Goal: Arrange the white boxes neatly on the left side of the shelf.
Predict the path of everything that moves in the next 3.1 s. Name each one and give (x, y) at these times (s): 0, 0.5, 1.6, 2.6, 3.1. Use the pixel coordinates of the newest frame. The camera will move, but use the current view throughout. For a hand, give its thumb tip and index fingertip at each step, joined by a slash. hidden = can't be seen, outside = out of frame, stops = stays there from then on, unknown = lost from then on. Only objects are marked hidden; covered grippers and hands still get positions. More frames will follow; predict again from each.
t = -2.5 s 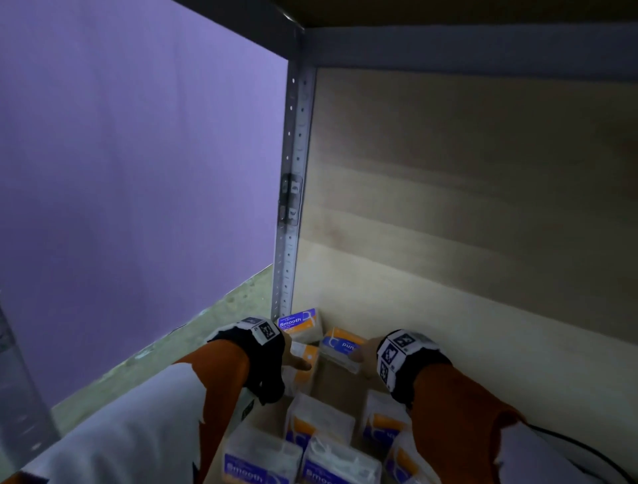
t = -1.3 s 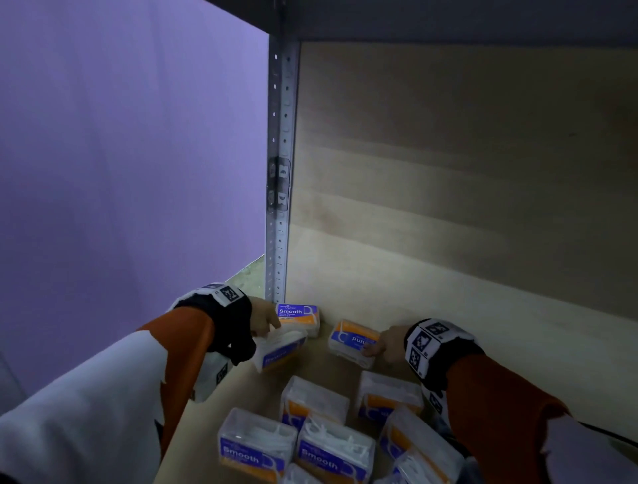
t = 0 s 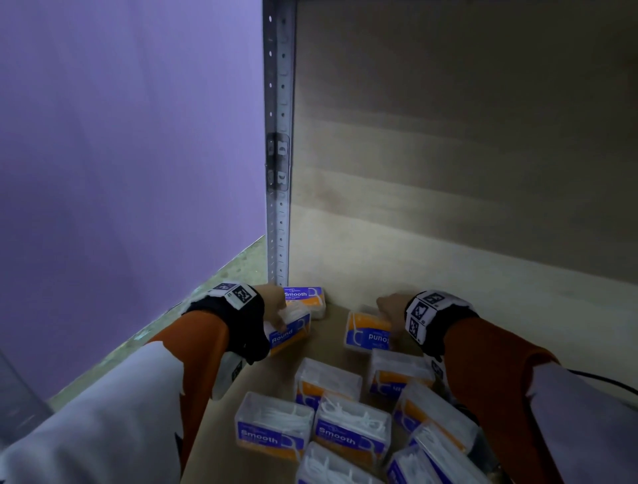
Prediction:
white Round floss box: (289, 330) (281, 325) outside outside outside
white Round floss box: (369, 330) (407, 312) outside outside outside
left hand: (287, 323)/(280, 305) (279, 316)/(274, 300) outside outside outside
right hand: (386, 324)/(382, 301) (425, 312)/(424, 291) unknown

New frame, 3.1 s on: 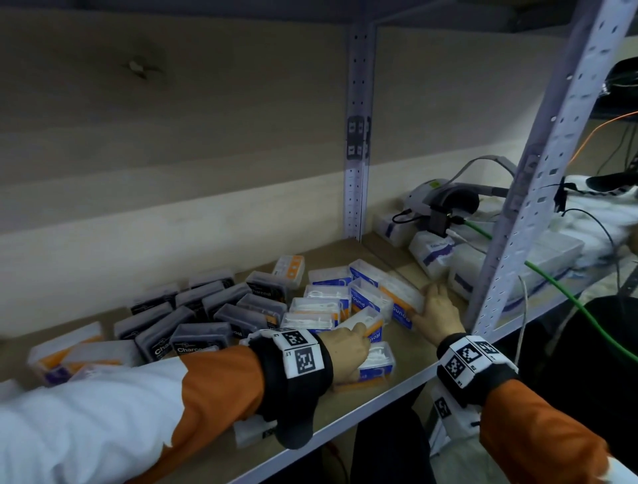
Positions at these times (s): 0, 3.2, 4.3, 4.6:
white Smooth floss box: (289, 269) (311, 263) (196, 234) (96, 267)
left hand: (354, 369)/(358, 343) (229, 335)/(256, 309) (67, 302)/(85, 290) outside
right hand: (406, 311)/(423, 292) (304, 251)/(314, 244) (198, 238)/(202, 220) (99, 270)/(92, 244)

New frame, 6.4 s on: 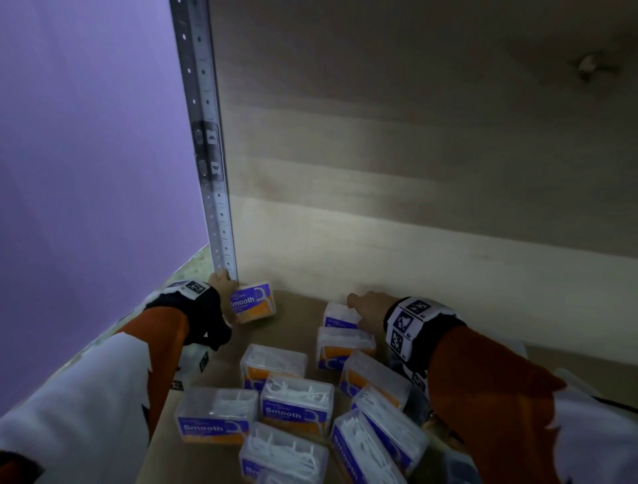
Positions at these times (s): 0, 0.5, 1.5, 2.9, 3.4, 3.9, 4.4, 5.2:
white Smooth floss box: (252, 302) (256, 313) (253, 338) stops
left hand: (242, 319)/(236, 285) (241, 313)/(244, 291) (242, 324)/(253, 301) outside/(318, 427) outside/(321, 424) outside/(320, 423) (319, 482)/(318, 420) outside/(321, 427)
right hand: (359, 319)/(352, 301) (360, 320)/(353, 304) (352, 346)/(341, 317) outside/(339, 439) outside/(340, 438) outside/(340, 439) outside/(340, 439) outside/(340, 442)

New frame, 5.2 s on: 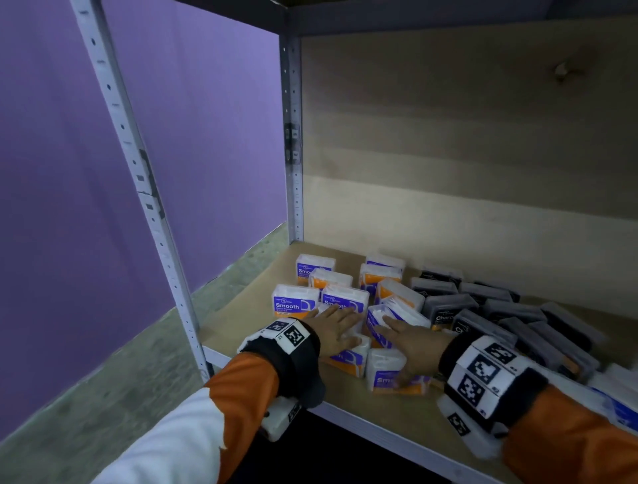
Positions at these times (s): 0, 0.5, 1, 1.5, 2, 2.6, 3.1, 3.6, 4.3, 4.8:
white Smooth floss box: (315, 267) (315, 267) (315, 267) (319, 265) (327, 258) (326, 258) (326, 254) (328, 248) stops
white Smooth floss box: (386, 262) (386, 262) (386, 262) (383, 266) (367, 261) (359, 262) stops
white Smooth floss box: (330, 279) (330, 279) (330, 279) (330, 279) (330, 279) (330, 279) (330, 279) (338, 281) (331, 269) (308, 266)
left hand: (360, 339)/(360, 311) (333, 267)/(336, 258) (312, 259)/(325, 248) (317, 259)/(327, 252) (322, 252)/(335, 245) (323, 253)/(336, 246) (332, 253)/(343, 247) (336, 283)/(356, 282) (320, 271)/(332, 257) (289, 267)/(299, 253)
right hand: (386, 382)/(371, 317) (397, 272)/(391, 253) (395, 259)/(393, 251) (390, 263)/(388, 254) (374, 262)/(382, 251) (367, 262)/(376, 252) (379, 258)/(377, 256) (393, 275)/(386, 267) stops

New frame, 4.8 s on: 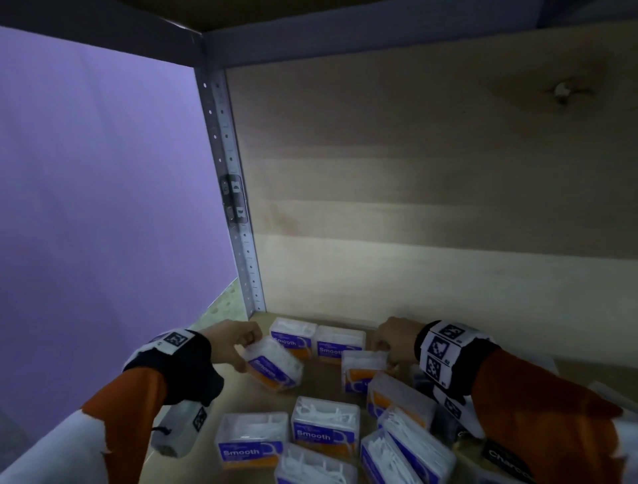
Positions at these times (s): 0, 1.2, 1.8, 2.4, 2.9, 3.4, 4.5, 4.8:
white Smooth floss box: (270, 363) (253, 374) (252, 374) (252, 375) (263, 371) (285, 355) stops
white Smooth floss box: (364, 370) (352, 377) (310, 368) (337, 380) (336, 372) (334, 361) stops
left hand: (244, 370)/(257, 342) (246, 370)/(260, 348) (245, 373)/(259, 350) (245, 373)/(258, 350) (260, 364)/(276, 343) (280, 354)/(294, 333) (283, 352)/(299, 330) (283, 345)/(296, 324)
right hand: (387, 361)/(371, 346) (338, 360)/(337, 356) (325, 367)/(315, 340) (360, 380)/(362, 365) (346, 372)/(350, 353) (347, 362)/(356, 350) (346, 361)/(360, 353) (344, 357)/(349, 337)

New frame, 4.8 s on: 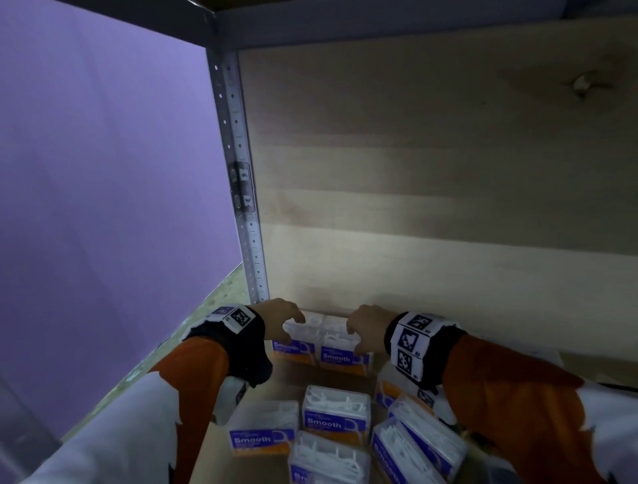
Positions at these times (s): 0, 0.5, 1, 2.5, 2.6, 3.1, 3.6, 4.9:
white Smooth floss box: (263, 427) (263, 427) (264, 423) (292, 361) (292, 361) (292, 361) (288, 366) (288, 366)
white Smooth floss box: (336, 413) (336, 413) (335, 414) (342, 373) (342, 373) (343, 373) (346, 392) (346, 392)
white Smooth floss box: (393, 387) (393, 387) (393, 387) (393, 387) (393, 387) (393, 387) (397, 386) (353, 355)
white Smooth floss box: (329, 460) (329, 460) (329, 460) (329, 460) (329, 460) (329, 460) (329, 460) (255, 433)
left hand: (291, 335)/(303, 315) (287, 379)/(293, 359) (262, 416)/(274, 386) (288, 355)/(300, 340) (287, 352)/(302, 338) (288, 348)/(304, 332) (302, 393)/(314, 376) (226, 428)/(241, 397)
right hand: (352, 347)/(356, 328) (341, 392)/(346, 369) (347, 412)/(351, 388) (353, 371)/(358, 354) (354, 370)/(361, 356) (356, 358)/(355, 339) (387, 380)/(376, 348) (342, 355)/(346, 320)

